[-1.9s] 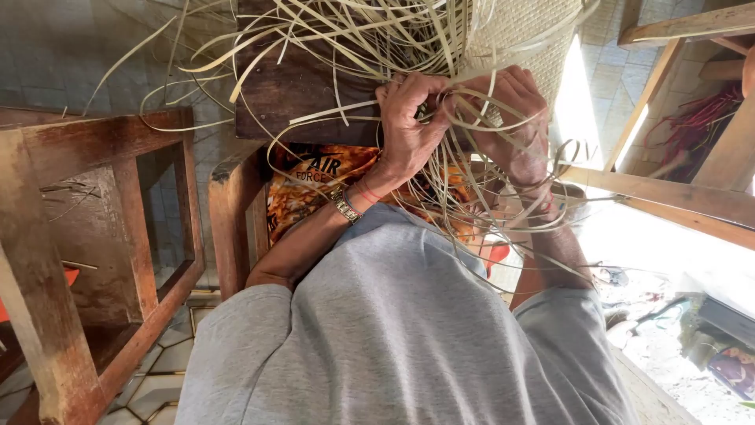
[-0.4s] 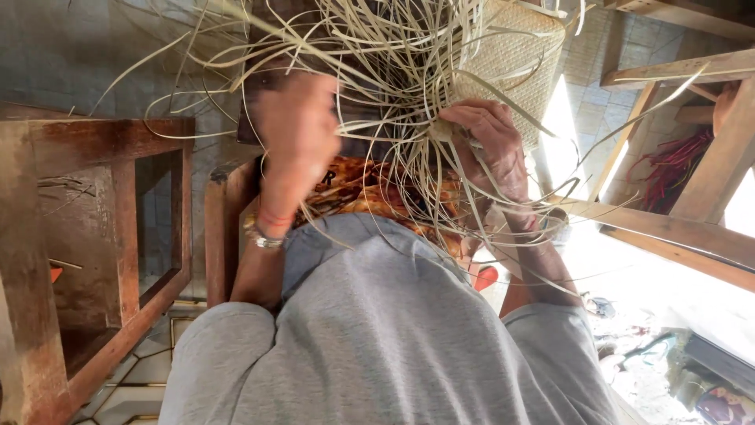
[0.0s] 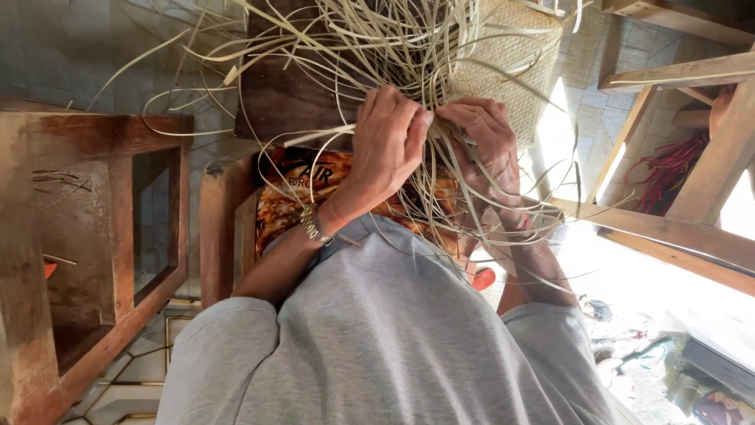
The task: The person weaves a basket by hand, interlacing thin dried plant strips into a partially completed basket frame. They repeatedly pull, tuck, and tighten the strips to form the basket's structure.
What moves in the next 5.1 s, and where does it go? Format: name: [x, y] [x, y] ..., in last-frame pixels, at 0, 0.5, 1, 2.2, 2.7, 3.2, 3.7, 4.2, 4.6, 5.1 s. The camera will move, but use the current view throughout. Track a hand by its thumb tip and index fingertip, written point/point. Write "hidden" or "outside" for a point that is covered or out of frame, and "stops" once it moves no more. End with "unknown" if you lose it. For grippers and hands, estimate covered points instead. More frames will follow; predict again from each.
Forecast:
partly woven straw basket with loose strips: [505, 68] [505, 61] [501, 69] [465, 74] [467, 91] [473, 88] [472, 88] [475, 90] stops
left hand: [425, 117]/[419, 122] [427, 122]/[421, 128] [417, 133]/[424, 131] [388, 130]/[390, 129] [407, 136]/[408, 144] [423, 144]/[412, 142] [420, 135]/[415, 139] [406, 124]/[416, 139] [427, 135]/[422, 136] [421, 133]/[427, 127]
right hand: [445, 127]/[437, 109] [450, 124]/[457, 105] [428, 121]/[424, 108] [392, 119]/[399, 124] [409, 150]/[419, 138] [405, 129]/[414, 126] [414, 122]/[413, 123] [418, 138]/[420, 138] [409, 116]/[413, 124] [408, 117]/[417, 116]

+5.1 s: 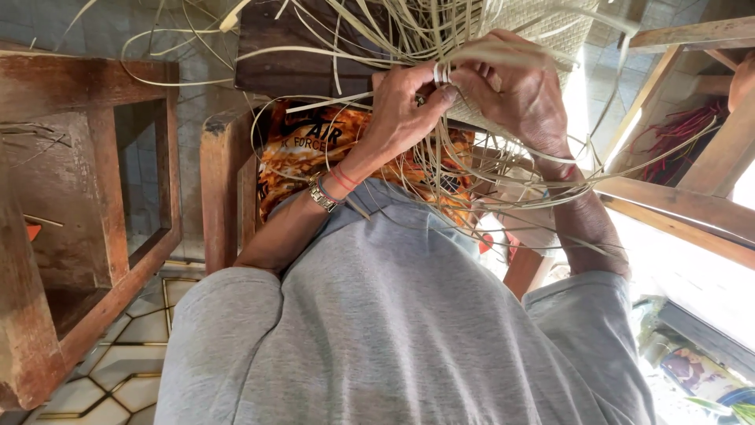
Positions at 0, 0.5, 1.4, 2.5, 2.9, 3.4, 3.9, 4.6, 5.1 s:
partly woven straw basket with loose strips: [528, 35] [525, 34] [535, 39] [530, 58] [544, 36] [530, 53] [538, 40] [529, 50] [527, 53]
left hand: [452, 88]/[457, 83] [445, 75]/[450, 88] [455, 84]/[445, 84] [455, 75]/[451, 89] [457, 76]/[462, 80] [469, 86]/[456, 94] [444, 87]/[447, 88] [439, 87]/[442, 91] [441, 87]/[445, 94]
right hand: [445, 69]/[453, 68] [465, 87]/[468, 86] [435, 38]/[461, 59] [616, 141]/[640, 152] [449, 74]/[472, 78] [510, 234]/[471, 192] [457, 140]/[455, 111] outside [660, 175]/[694, 124]

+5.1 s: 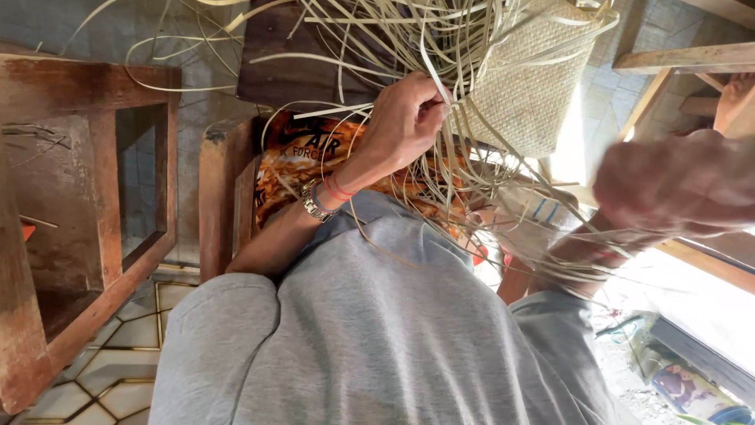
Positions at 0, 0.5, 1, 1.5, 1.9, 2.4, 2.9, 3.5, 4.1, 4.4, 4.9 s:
partly woven straw basket with loose strips: [525, 77] [531, 61] [532, 68] [534, 69] [535, 70] [539, 63] [536, 62] [541, 56] [538, 57] [537, 65] [537, 74]
left hand: [442, 105]/[445, 113] [442, 118]/[451, 104] [456, 113]/[454, 119] [453, 116]/[453, 121] [457, 116]/[457, 119] [457, 121]/[456, 124] [461, 111]/[464, 116] [457, 107]/[466, 111] [457, 109]/[461, 116] [462, 105]/[472, 114] [462, 105]/[463, 108]
right hand: [650, 199]/[681, 156] [445, 105]/[455, 87] [456, 136]/[462, 132] [464, 137]/[470, 135] [463, 132]/[470, 139] [470, 106]/[468, 116] [473, 113]/[480, 98] [475, 119]/[477, 121] [461, 85]/[473, 79] [493, 120]/[503, 109] [495, 128]/[495, 137]

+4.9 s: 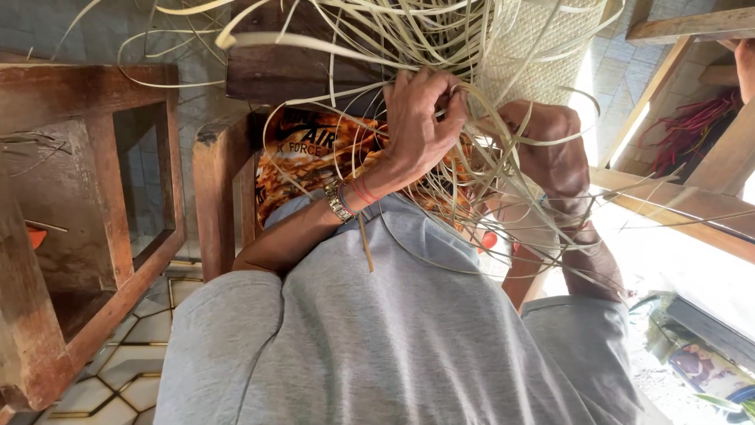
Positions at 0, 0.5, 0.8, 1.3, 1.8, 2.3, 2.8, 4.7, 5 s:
partly woven straw basket with loose strips: [537, 59] [536, 46] [537, 45] [535, 46] [535, 47] [534, 64] [533, 64] [523, 34] [514, 30]
left hand: [458, 95]/[459, 98] [462, 105]/[466, 98] [473, 104]/[464, 106] [468, 96]/[461, 101] [463, 85]/[465, 103] [472, 95]/[464, 106] [476, 92]/[464, 91] [470, 75]/[475, 64] [470, 79]/[465, 90]
right hand: [493, 119]/[494, 127] [487, 87]/[480, 100] [498, 87]/[486, 94] [459, 93]/[479, 81] [548, 121]/[495, 82] [630, 151]/[604, 181] [706, 158]/[651, 91] [472, 62]/[480, 60] [463, 75]/[482, 79]

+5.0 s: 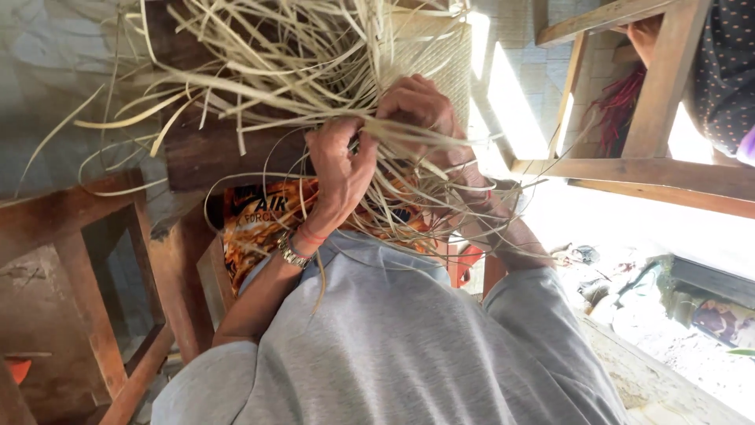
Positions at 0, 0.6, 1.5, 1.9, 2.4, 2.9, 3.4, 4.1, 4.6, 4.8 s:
partly woven straw basket with loose strips: [422, 68] [424, 82] [399, 64] stops
left hand: [370, 127]/[370, 136] [376, 109]/[374, 129] [317, 96]/[304, 116] outside outside outside outside outside/[118, 7] stops
right hand: [365, 126]/[383, 124] [443, 238]/[444, 223] [490, 21]/[484, 11] [458, 6]/[459, 29] outside [465, 16]/[466, 12] outside outside outside outside

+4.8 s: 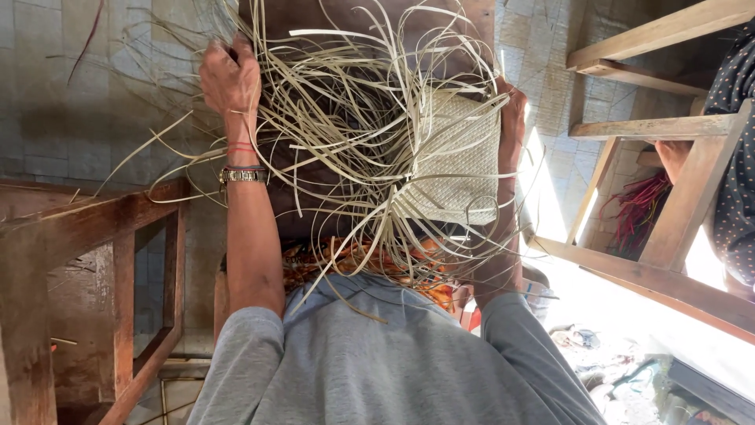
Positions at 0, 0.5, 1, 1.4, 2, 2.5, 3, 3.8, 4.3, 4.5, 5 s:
partly woven straw basket with loose strips: [455, 156] [455, 156] [455, 156] [455, 156] [455, 156] [451, 168] [448, 173] [456, 171] stops
left hand: [238, 37]/[236, 60] [238, 35]/[235, 60] [220, 36]/[197, 38] [226, 209]/[221, 194] [422, 213]/[403, 206] [407, 188]/[396, 192] [405, 210]/[399, 210] [394, 213]/[394, 214] [395, 216]/[394, 223] [398, 217]/[399, 219] [394, 213]/[398, 216]
right hand: [495, 103]/[502, 79] [504, 92]/[499, 79] [494, 105]/[498, 82] [508, 88]/[501, 92] [552, 121]/[542, 119] [509, 157]/[499, 152] [504, 161]/[495, 160] [426, 233]/[425, 223] [398, 217]/[402, 206] [407, 213]/[410, 214] [414, 223]/[417, 224]

